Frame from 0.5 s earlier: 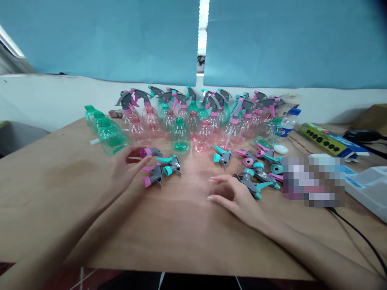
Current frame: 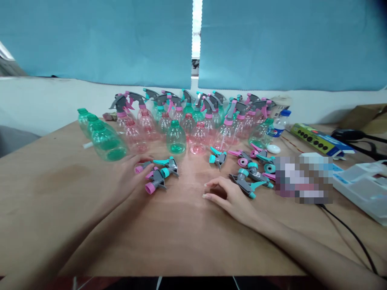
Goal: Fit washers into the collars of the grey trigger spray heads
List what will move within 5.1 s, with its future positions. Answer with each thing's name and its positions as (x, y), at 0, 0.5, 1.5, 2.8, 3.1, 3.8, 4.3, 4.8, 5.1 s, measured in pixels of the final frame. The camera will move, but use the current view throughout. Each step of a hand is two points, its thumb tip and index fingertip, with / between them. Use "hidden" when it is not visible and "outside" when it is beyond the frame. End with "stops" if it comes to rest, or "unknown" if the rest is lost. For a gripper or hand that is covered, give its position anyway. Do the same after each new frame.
grey spray head with teal collar: (218, 157) (220, 155) (211, 178) (212, 181) (210, 182) (212, 181) (214, 177) (213, 180) (213, 180)
small white washer: hidden hidden (211, 180) (212, 183) (210, 184) (210, 184) (210, 185) (205, 175) (200, 172)
left hand: (155, 165)/(154, 161) (215, 161)/(220, 155) (205, 185)/(209, 181) (210, 192)/(216, 183) (210, 185)/(212, 185) (207, 187)/(209, 185) (211, 187)/(211, 191) (203, 177)/(212, 176) (200, 173)/(207, 169)
right hand: (207, 195)/(208, 189) (210, 188)/(212, 192) (211, 188)/(209, 175) (214, 186)/(207, 175) (212, 187)/(206, 178) (210, 189)/(207, 182) (214, 182)/(212, 173) (211, 188)/(210, 178) (211, 190)/(210, 179)

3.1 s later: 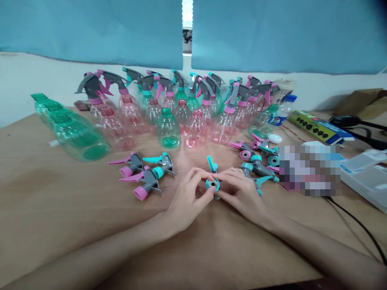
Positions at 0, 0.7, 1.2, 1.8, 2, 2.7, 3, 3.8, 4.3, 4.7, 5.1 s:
grey spray head with teal collar: (213, 182) (215, 180) (217, 175) (216, 179) (215, 179) (216, 179) (216, 180) (217, 181) (219, 184) stops
small white washer: (213, 184) (212, 185) (212, 185) (207, 176) (200, 171) (200, 175) (212, 182) (216, 182) (217, 186) stops
left hand: (213, 187)/(216, 186) (209, 187)/(211, 186) (214, 189)/(214, 193) (204, 178)/(214, 176) (201, 173)/(207, 167) (203, 170)/(204, 174) (210, 180)/(210, 183) (214, 198)/(216, 192) (214, 208)/(222, 195) (215, 214)/(220, 198) (214, 207)/(217, 195)
right hand: (215, 187)/(208, 178) (213, 190)/(208, 182) (217, 181)/(213, 171) (213, 189)/(212, 177) (213, 191)/(212, 178) (213, 190)/(212, 177) (213, 190)/(210, 177) (217, 190)/(211, 177) (215, 195)/(211, 181) (215, 199)/(212, 181) (216, 196)/(211, 182)

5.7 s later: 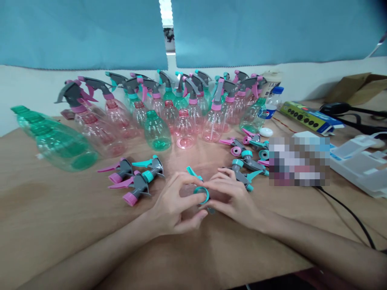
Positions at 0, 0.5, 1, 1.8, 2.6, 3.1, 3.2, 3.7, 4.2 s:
grey spray head with teal collar: (201, 192) (203, 189) (201, 191) (212, 166) (156, 178) (160, 174) stops
grey spray head with teal collar: (242, 173) (242, 173) (242, 173) (242, 173) (242, 173) (242, 173) (241, 173) (238, 172) (229, 187)
small white washer: (202, 196) (203, 192) (200, 196) (208, 170) hidden hidden hidden hidden hidden
left hand: (202, 212)/(207, 202) (201, 202)/(206, 194) (201, 201)/(206, 195) (204, 210)/(196, 216) (219, 252)/(207, 246) (213, 232)/(204, 234) (210, 224)/(203, 229) (201, 192)/(200, 195) (203, 194)/(202, 193)
right hand: (204, 201)/(198, 188) (204, 199)/(198, 185) (202, 201)/(197, 190) (207, 178)/(206, 166) (146, 196)/(147, 180) (175, 192)/(167, 177) (193, 183)/(187, 171) (232, 179)/(237, 154) (226, 177)/(226, 157)

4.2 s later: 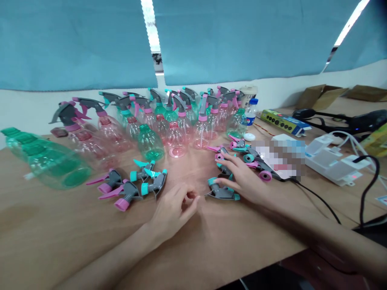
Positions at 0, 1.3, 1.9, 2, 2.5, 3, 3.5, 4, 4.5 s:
grey spray head with teal collar: (222, 191) (222, 188) (221, 188) (221, 188) (223, 194) (207, 218) (201, 231) stops
grey spray head with teal collar: (225, 169) (224, 170) (225, 172) (225, 172) (224, 177) (211, 195) (212, 202) (215, 207) (212, 207)
grey spray head with teal collar: (248, 156) hidden (241, 165) (240, 165) (243, 168) (228, 173) (227, 180) (230, 181) (239, 189)
grey spray head with pink collar: (263, 170) (268, 183) (254, 182) (251, 180) (259, 175) (246, 179) (253, 180) (247, 169) (233, 164)
grey spray head with pink collar: (220, 154) (209, 155) (205, 157) stops
grey spray head with pink collar: (237, 145) (224, 152) stops
left hand: (197, 199)/(196, 198) (228, 199)/(224, 165) (229, 198)/(225, 168) (229, 199)/(225, 169) (228, 207)/(226, 177) (211, 234)/(212, 194) (202, 250)/(210, 203) (234, 189)/(230, 171) (215, 246)/(211, 189)
right hand: (217, 181)/(215, 163) (217, 155)/(216, 153) (240, 171)/(237, 156) (237, 165)/(233, 154) (240, 176)/(242, 159) (226, 184)/(227, 176) (238, 189)/(234, 180) (246, 173)/(237, 169) (222, 174)/(220, 152)

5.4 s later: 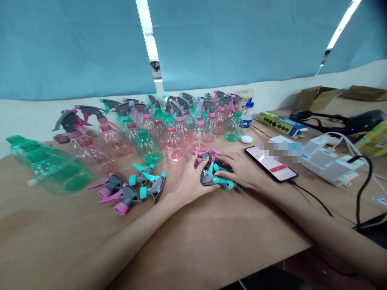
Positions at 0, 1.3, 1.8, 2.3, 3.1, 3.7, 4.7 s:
grey spray head with teal collar: (210, 177) (200, 217) (199, 222) (185, 203) (187, 204) (190, 207) (188, 215)
small white washer: hidden (189, 213) (189, 223) (181, 206) (186, 208) (186, 210) (186, 218)
left hand: (219, 188)/(211, 159) (179, 228)/(191, 224) (189, 231)/(191, 222) (189, 215)/(184, 199) (179, 209)/(188, 196) (183, 217)/(185, 211) (186, 229)/(189, 227)
right hand: (216, 174)/(213, 157) (188, 236)/(185, 218) (195, 222)/(184, 195) (184, 218)/(178, 204) (188, 216)/(182, 203) (190, 214)/(186, 207) (190, 222)/(181, 213)

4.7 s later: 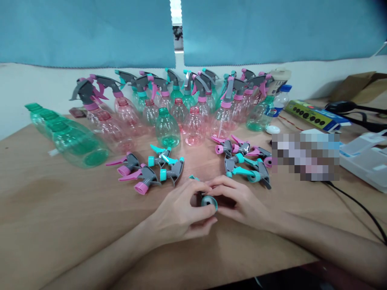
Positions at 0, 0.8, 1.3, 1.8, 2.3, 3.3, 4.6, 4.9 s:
grey spray head with teal collar: (207, 201) (206, 200) (209, 201) (211, 201) (213, 195) (210, 190) (207, 189) (207, 189)
small white washer: (209, 204) (208, 203) (210, 204) (213, 205) (214, 197) (211, 193) hidden hidden
left hand: (211, 215)/(213, 213) (214, 214)/(210, 208) (220, 226)/(212, 205) (213, 212)/(216, 204) (213, 208)/(217, 197) (209, 200)/(213, 193) (205, 199)/(207, 202) (201, 194)/(203, 202)
right hand: (214, 208)/(205, 198) (212, 211)/(202, 200) (210, 211)/(205, 197) (213, 210)/(210, 198) (215, 200)/(215, 197) (212, 196)/(210, 191) (209, 199)/(204, 192) (208, 199)/(204, 193)

